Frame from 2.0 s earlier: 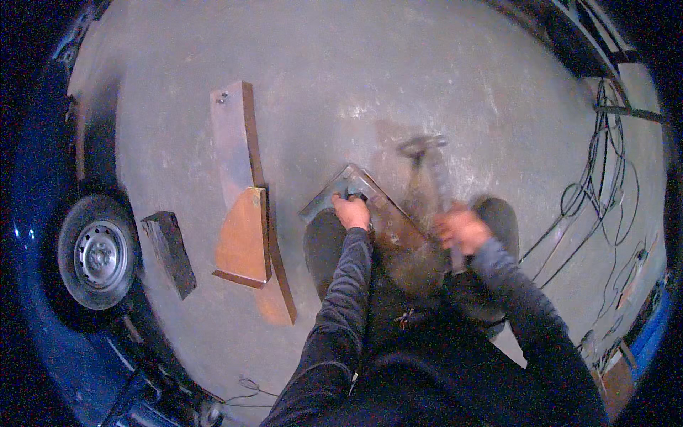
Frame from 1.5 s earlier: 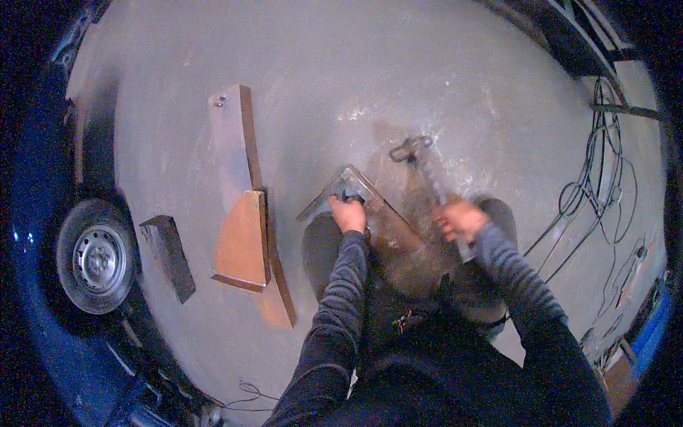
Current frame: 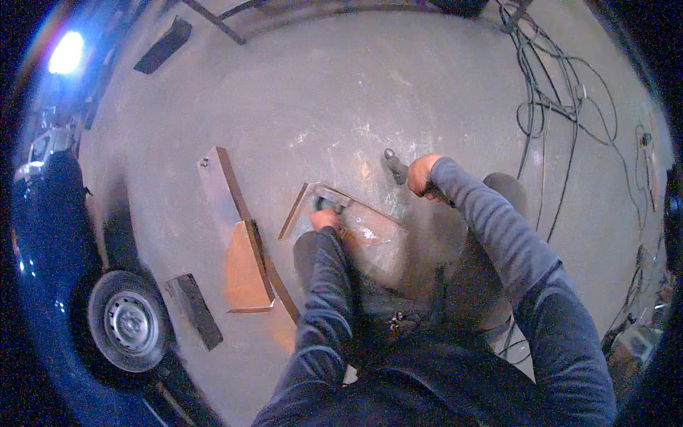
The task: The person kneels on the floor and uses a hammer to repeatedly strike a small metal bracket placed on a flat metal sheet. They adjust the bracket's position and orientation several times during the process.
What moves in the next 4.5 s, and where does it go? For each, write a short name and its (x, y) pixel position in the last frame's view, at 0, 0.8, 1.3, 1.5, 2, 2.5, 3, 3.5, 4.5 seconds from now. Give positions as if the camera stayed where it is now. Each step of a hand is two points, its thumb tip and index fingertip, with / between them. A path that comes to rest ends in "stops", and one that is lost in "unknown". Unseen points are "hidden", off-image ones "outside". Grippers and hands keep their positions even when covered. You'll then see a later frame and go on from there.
ball-peen hammer with metal handle: (408, 174) (482, 131) (467, 173) (515, 117) (513, 136) (462, 193) (570, 115) (537, 116) (460, 185)
flanged steel sheet: (344, 217) (348, 205) (348, 205) (348, 205) (348, 205) (355, 206) stops
small metal bracket with ring: (330, 202) (375, 217) (367, 222) (378, 217) (376, 218) (368, 204) (377, 216) (382, 217) (359, 215)
left hand: (332, 219)/(323, 217) (368, 222)/(354, 222) (362, 226)/(351, 226) (372, 220)/(360, 217) (369, 223)/(356, 221) (374, 214)/(367, 213) (379, 221)/(366, 217) (379, 223)/(367, 218) (362, 225)/(355, 223)
right hand: (421, 193)/(426, 196) (482, 155)/(484, 154) (475, 193)/(475, 196) (495, 130)/(497, 135) (491, 148)/(491, 154) (446, 207)/(448, 214) (551, 123)/(549, 133) (521, 132)/(523, 141) (452, 207)/(454, 215)

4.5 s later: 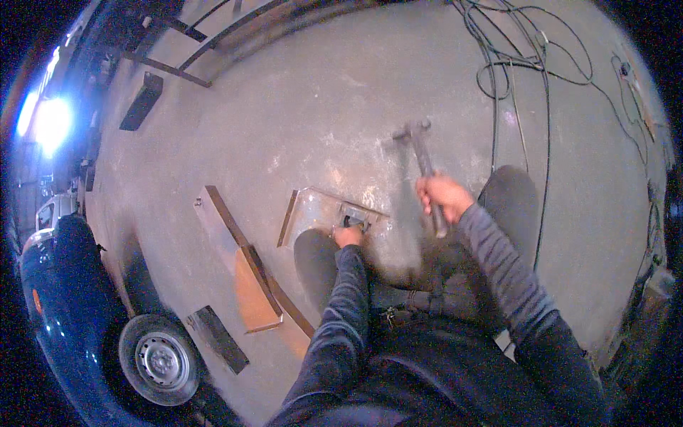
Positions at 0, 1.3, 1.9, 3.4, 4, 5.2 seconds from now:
ball-peen hammer with metal handle: (425, 167) (464, 169) (453, 155) (491, 118) (465, 154) (518, 77)
small metal bracket with ring: (355, 220) (380, 222) (373, 222) (382, 224) (384, 226) (369, 226)
left hand: (359, 228)/(353, 229) (380, 224)/(368, 224) (375, 230)/(366, 228) (378, 226)/(367, 228) (375, 228)/(367, 229) (366, 228)/(359, 228)
right hand: (423, 189)/(426, 196) (466, 186)/(468, 189) (451, 175)/(454, 176) (471, 151)/(476, 153) (444, 185)/(450, 183) (502, 94)/(506, 104)

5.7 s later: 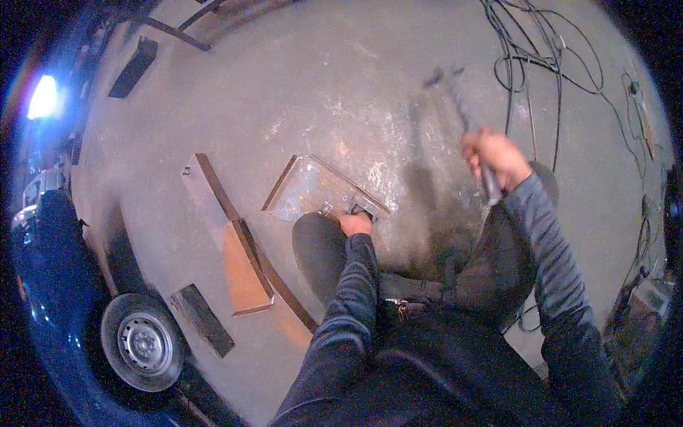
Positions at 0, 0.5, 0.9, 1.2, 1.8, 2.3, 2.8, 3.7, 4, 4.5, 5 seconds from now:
ball-peen hammer with metal handle: (467, 124) (478, 137) (415, 203) (433, 179) (423, 208) (411, 211) (424, 204) (408, 205) (457, 84) (463, 106) (421, 188)
flanged steel sheet: (317, 190) (317, 190) (317, 190) (317, 190) (317, 190) (317, 190) (317, 190) (314, 190) (302, 195) stops
small metal bracket with ring: (362, 209) (365, 209) (357, 212) (364, 204) (362, 214) (360, 213) (364, 213) (352, 204) (338, 209) (350, 207) (340, 208)
left hand: (362, 210)/(349, 212) (356, 214)/(345, 216) (355, 212)/(343, 211) (358, 207)/(348, 208) (357, 212)/(348, 211) (351, 216)/(340, 214) (353, 216)/(340, 217) (352, 207)/(342, 207) (334, 213)/(321, 213) (346, 209)/(334, 211) (335, 215)/(324, 215)
right hand: (465, 140)/(469, 150) (470, 156)/(473, 163) (418, 220)/(419, 216) (431, 202)/(432, 200) (427, 224)/(428, 227) (418, 210)/(419, 207) (418, 215)/(422, 212) (407, 225)/(411, 232) (449, 107)/(451, 111) (453, 129)/(456, 131) (414, 212)/(418, 207)

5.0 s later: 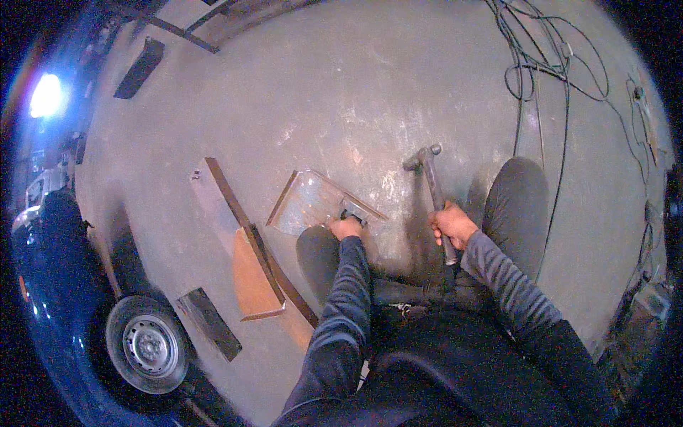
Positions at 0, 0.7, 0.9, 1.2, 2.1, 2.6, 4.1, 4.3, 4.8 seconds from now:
ball-peen hammer with metal handle: (437, 196) (431, 184) (494, 112) (426, 176) (465, 107) (439, 170) (452, 140) (447, 138) (445, 141)
small metal bracket with ring: (353, 213) (355, 205) (356, 207) (355, 205) (346, 208) (346, 210) (359, 201) (388, 229) (423, 249)
left hand: (349, 220)/(337, 220) (350, 208)/(344, 211) (347, 212)/(341, 215) (351, 208)/(345, 212) (349, 215)/(339, 218) (347, 213)/(339, 218) (367, 210)/(361, 209) (389, 236)/(385, 231) (355, 208)/(354, 207)
right hand: (430, 219)/(434, 214) (424, 199)/(423, 204) (481, 131)/(482, 136) (422, 190)/(425, 186) (449, 130)/(452, 135) (439, 186)/(443, 195) (468, 125)/(468, 125) (462, 120)/(466, 123) (458, 127)/(461, 129)

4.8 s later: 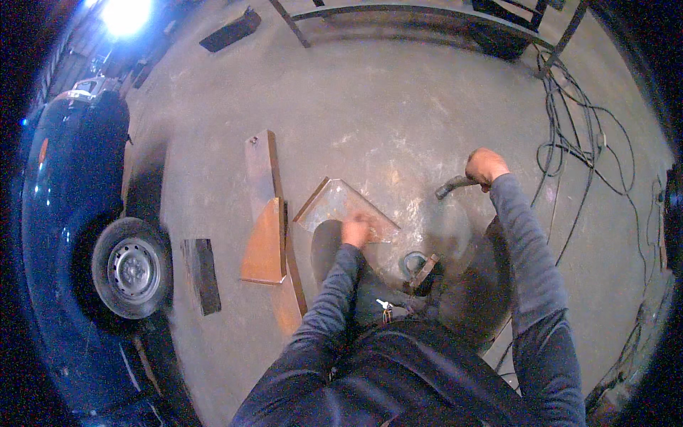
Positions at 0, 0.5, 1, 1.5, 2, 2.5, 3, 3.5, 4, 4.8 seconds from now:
ball-peen hammer with metal handle: (461, 181) (451, 181) (452, 182) (443, 184) (454, 177) (449, 173) (446, 175) (452, 178) stops
flanged steel sheet: (341, 208) (341, 208) (330, 210) (326, 211) (357, 184) (352, 182) (355, 179) (356, 171) stops
left hand: (368, 220)/(367, 219) (317, 227)/(313, 231) (291, 218)/(287, 223) (279, 210)/(276, 215) (332, 160)/(330, 158) (341, 156)/(330, 160) (360, 169)/(350, 166) (362, 170)/(353, 163) (361, 171)/(351, 163) (361, 179)/(357, 174)
right hand: (474, 173)/(477, 176) (464, 169)/(464, 168) (468, 174)/(470, 177) (458, 175)/(461, 176) (461, 161)/(466, 162) (447, 158)/(451, 154) (449, 161)/(453, 159) (462, 159)/(468, 162) (464, 161)/(469, 164) (457, 164)/(464, 166)

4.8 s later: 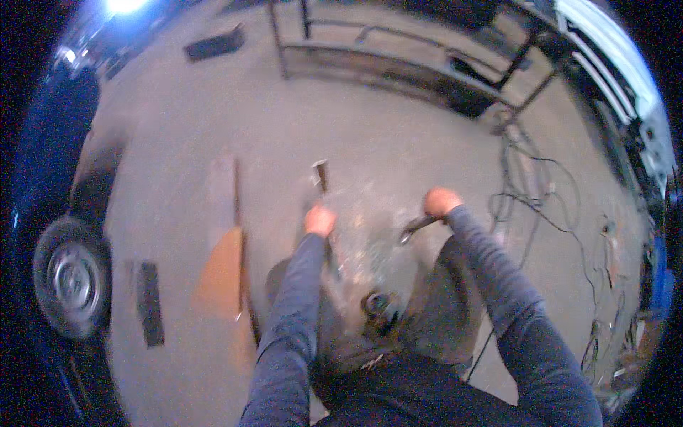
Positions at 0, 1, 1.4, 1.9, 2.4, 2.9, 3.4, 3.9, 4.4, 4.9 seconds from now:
ball-peen hammer with metal handle: (422, 223) (421, 230) (411, 215) (421, 219) (428, 217) (428, 220) (432, 220) (422, 217) (423, 221) (423, 224)
flanged steel sheet: (326, 213) (329, 223) (310, 209) (338, 218) (338, 218) (338, 218) (338, 218) (325, 210) (334, 230) (326, 227)
small metal bracket with ring: (380, 310) (380, 310) (380, 310) (380, 310) (387, 307) (383, 295) (351, 222) (347, 216) (349, 234) (345, 235)
left hand: (329, 219)/(325, 214) (329, 217)/(321, 210) (307, 207)/(303, 204) (333, 259)/(330, 260) (394, 303)/(382, 287) (391, 287)/(384, 279) (351, 211)/(334, 216) (352, 201)/(348, 193) (353, 223)/(343, 211) (338, 235)/(327, 233)
right hand: (427, 209)/(432, 211) (427, 212)/(429, 212) (415, 195)/(418, 194) (432, 202)/(434, 203) (439, 204)/(442, 204) (442, 206)/(443, 207) (442, 207)/(442, 206) (436, 205)/(436, 204) (438, 209)/(439, 208) (438, 219)/(442, 223)

